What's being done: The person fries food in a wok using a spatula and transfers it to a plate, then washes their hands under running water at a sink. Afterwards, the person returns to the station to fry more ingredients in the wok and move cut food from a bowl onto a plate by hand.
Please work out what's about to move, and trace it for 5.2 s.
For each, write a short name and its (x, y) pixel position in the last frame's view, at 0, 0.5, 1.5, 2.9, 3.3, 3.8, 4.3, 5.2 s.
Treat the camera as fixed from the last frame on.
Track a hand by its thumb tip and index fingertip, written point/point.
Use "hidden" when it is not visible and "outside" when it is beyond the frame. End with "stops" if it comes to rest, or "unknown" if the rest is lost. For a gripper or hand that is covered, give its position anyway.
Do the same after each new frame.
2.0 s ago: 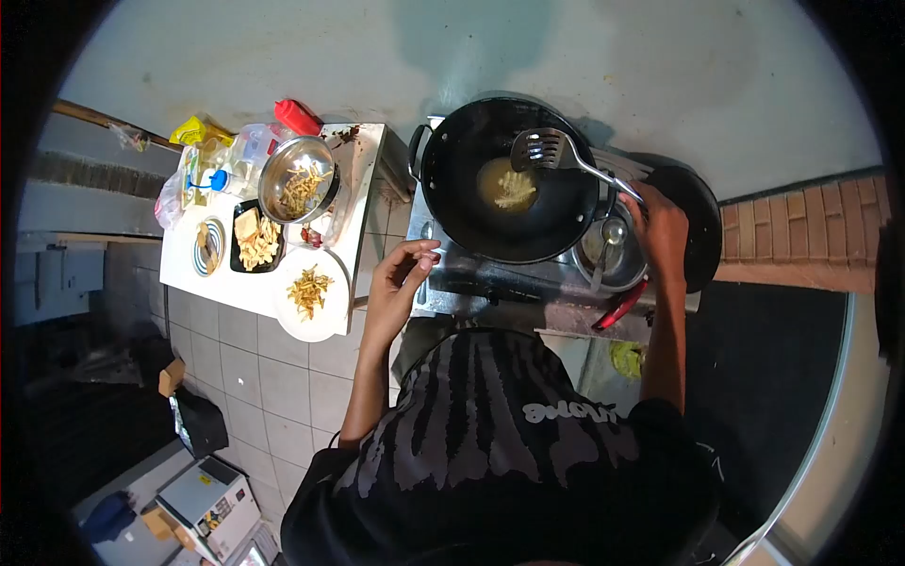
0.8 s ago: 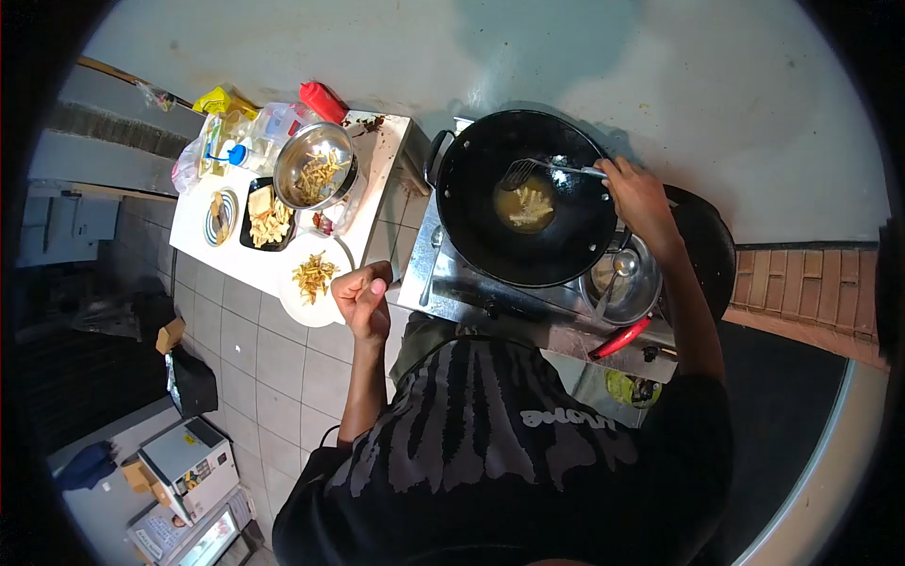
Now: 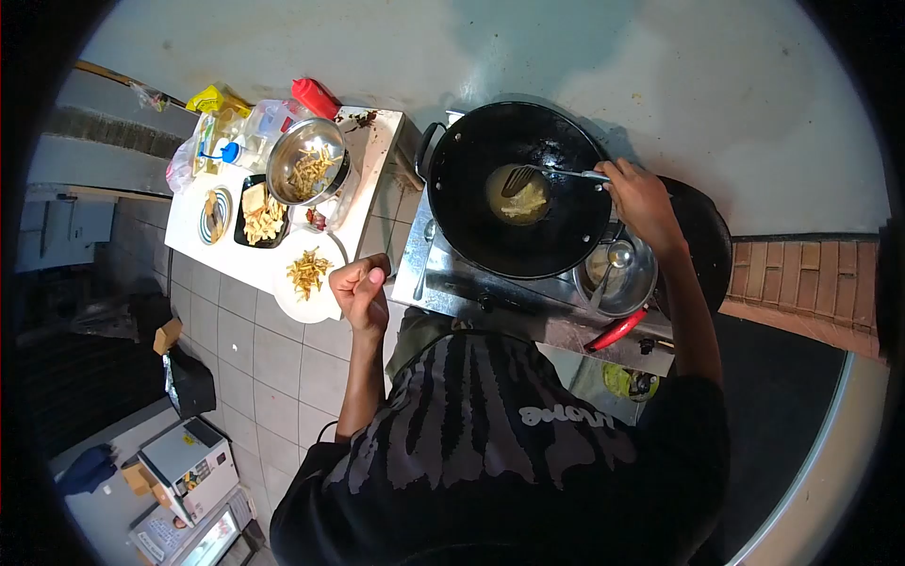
slotted metal spatula: (547, 171) (551, 166) (589, 198) (566, 200) (531, 236) (510, 216) (514, 208) (545, 216)
left hand: (375, 270)/(359, 291) (378, 268)/(359, 290) (381, 284)/(359, 304) (310, 239)/(299, 255) (311, 225)/(303, 238) (297, 216)/(288, 231) (301, 203)/(292, 222) (325, 200)/(308, 221)
right hand: (611, 183)/(604, 166) (618, 183)/(612, 166) (642, 216)/(653, 230) (606, 189)/(623, 180) (560, 241)/(586, 249) (535, 211)/(551, 205) (534, 211)/(539, 213) (568, 231)/(577, 225)

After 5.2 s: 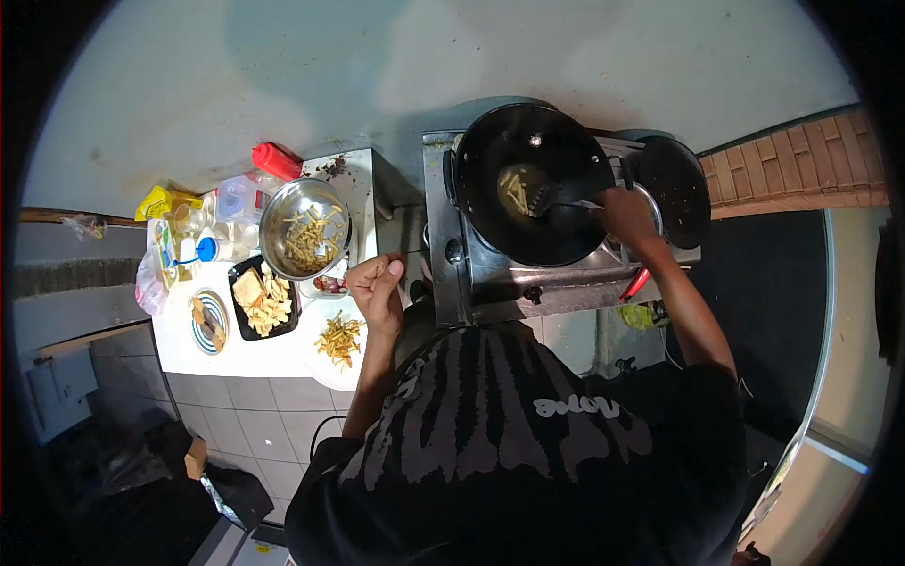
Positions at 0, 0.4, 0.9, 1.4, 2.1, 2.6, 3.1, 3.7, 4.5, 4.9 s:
slotted metal spatula: (567, 202) (547, 194) (543, 181) (538, 180) (547, 216) (558, 232) (562, 227) (569, 232) (575, 229) (570, 234)
small batch of fried potato strips: (516, 192) (501, 178) (493, 170) (489, 172) (496, 208) (502, 222) (500, 217) (504, 226) (513, 221) (501, 228)
left hand: (396, 259)/(378, 286) (405, 250)/(385, 281) (418, 247)/(397, 276) (413, 242)/(396, 272) (425, 253)/(401, 280) (453, 260)/(433, 288) (491, 283)/(472, 311) (505, 298)/(487, 328) (511, 305)/(492, 332) (500, 325)/(480, 351)
right hand: (593, 209)/(596, 200) (578, 208)/(581, 200) (574, 194)/(580, 191) (576, 194)/(576, 182) (585, 234)/(585, 218) (597, 251)/(597, 232) (600, 241)/(596, 222) (609, 242)/(602, 224) stops

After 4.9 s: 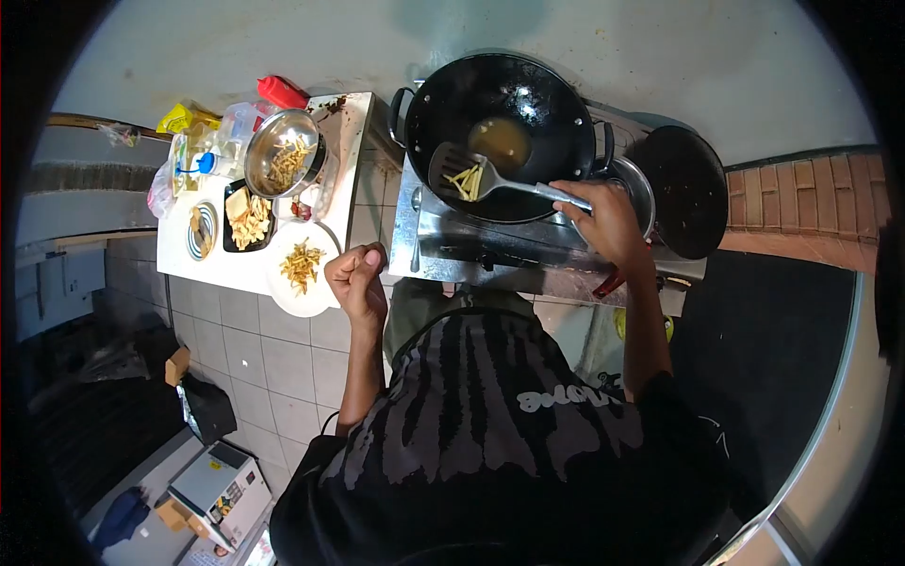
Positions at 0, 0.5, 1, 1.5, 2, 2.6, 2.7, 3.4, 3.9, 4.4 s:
slotted metal spatula: (506, 184) (294, 243) (295, 267) (302, 233) (579, 143) (543, 138) (539, 137) (531, 148) (525, 143) (514, 134)
small batch of fried potato strips: (465, 181) (268, 249) (281, 279) hidden hidden hidden hidden hidden hidden hidden
left hand: (371, 251)/(356, 278) (234, 341)/(247, 359) (214, 376)/(225, 392) (229, 334)/(235, 352) (294, 275)/(297, 304) (330, 268)/(332, 299) (330, 268)/(333, 300) (335, 253)/(334, 287) (338, 246)/(335, 280) (341, 238)/(337, 273)
right hand: (561, 201)/(558, 182) (336, 246)/(340, 230) (327, 273)/(323, 261) (345, 259)/(349, 241) (630, 141)/(656, 129) (573, 118)/(570, 112) (568, 121)/(566, 113) (554, 152)/(569, 154) (549, 149)/(565, 151) (540, 143)/(552, 142)

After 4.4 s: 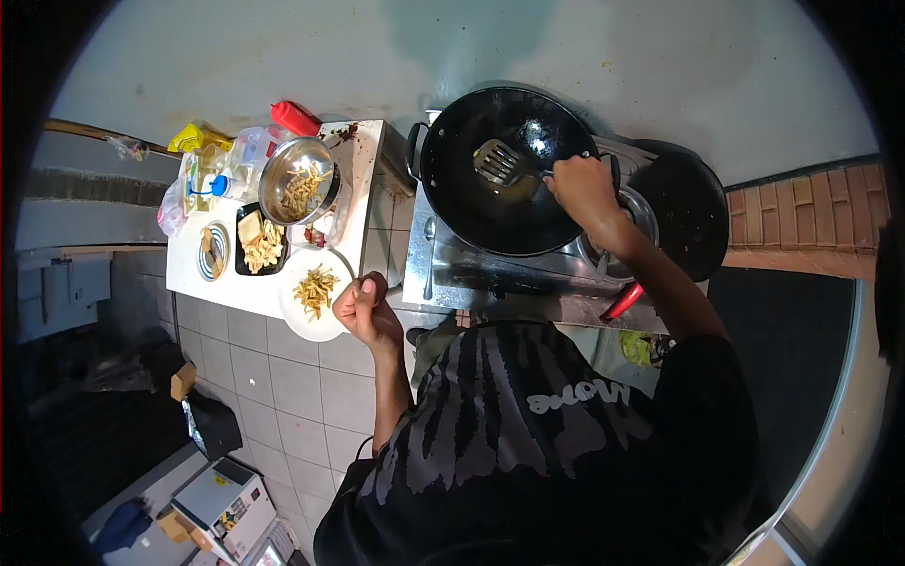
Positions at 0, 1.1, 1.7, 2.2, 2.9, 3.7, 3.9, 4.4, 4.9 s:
slotted metal spatula: (526, 170) (505, 167) (496, 173) (492, 182) (474, 200) (455, 218) (454, 226) (463, 192) (498, 182)
left hand: (366, 276)/(361, 308) (374, 276)/(370, 307) (358, 299)/(359, 330) (365, 305)/(366, 332) (367, 309)/(370, 333) (358, 313)/(359, 341) (363, 314)/(365, 341) (358, 317)/(357, 347) (444, 292)/(435, 282)
right hand: (551, 178)/(562, 177) (543, 156)/(541, 139) (523, 153)/(526, 131) (523, 160)/(526, 142) (484, 173)/(491, 171) (450, 187)/(454, 187) (446, 192)/(449, 193) (473, 166)/(472, 144) (534, 151)/(534, 126)

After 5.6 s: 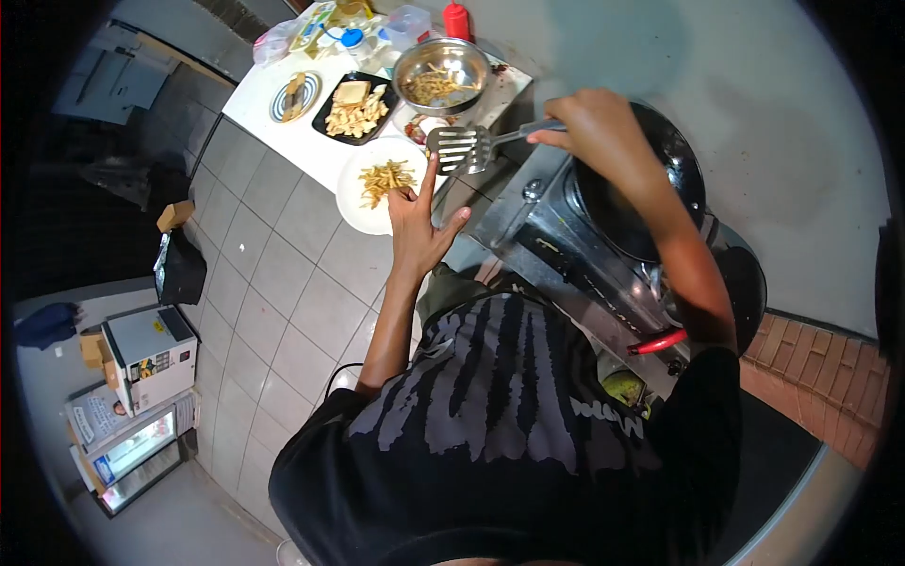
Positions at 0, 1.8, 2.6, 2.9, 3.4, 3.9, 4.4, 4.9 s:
slotted metal spatula: (498, 140) (454, 256) (462, 298) (518, 349) (677, 326) (680, 302) stops
left hand: (475, 208)/(434, 154) (307, 353)/(312, 348) (343, 315)/(347, 314) (406, 293)/(408, 295) (534, 249)/(585, 290) (560, 220)/(621, 264) (461, 149)/(515, 168) outside
right hand: (538, 135)/(559, 116) (481, 260)/(504, 258) (458, 333)/(453, 335) (508, 371)/(496, 367) (669, 357)/(669, 351) (684, 329)/(683, 325) (699, 327)/(716, 331) (708, 312)/(740, 327)

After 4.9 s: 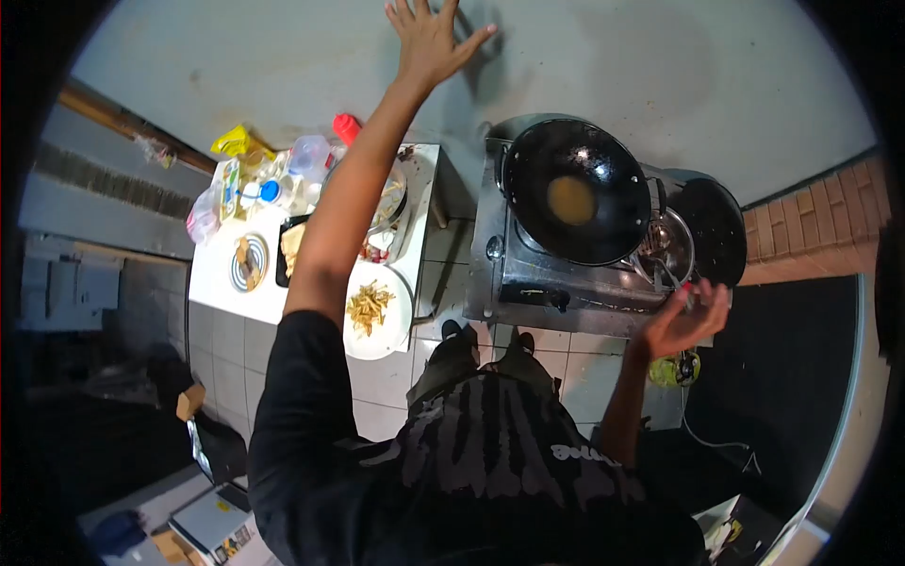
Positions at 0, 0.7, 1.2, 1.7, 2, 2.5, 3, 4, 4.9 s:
left hand: (492, 29)/outside (484, 37)/(432, 7) (336, 201)/(466, 176) (321, 323)/(416, 272) (326, 316)/(418, 269) (347, 279)/(364, 268) (316, 258)/(318, 268) (343, 226)/(331, 217) (288, 256)/(314, 222)
right hand: (687, 287)/(720, 281) (570, 287)/(599, 269) (511, 265)/(516, 231) (415, 298)/(406, 285) (417, 296)/(410, 281) (408, 266)/(401, 232) (379, 207)/(375, 195) (342, 215)/(346, 212) (363, 230)/(362, 229)

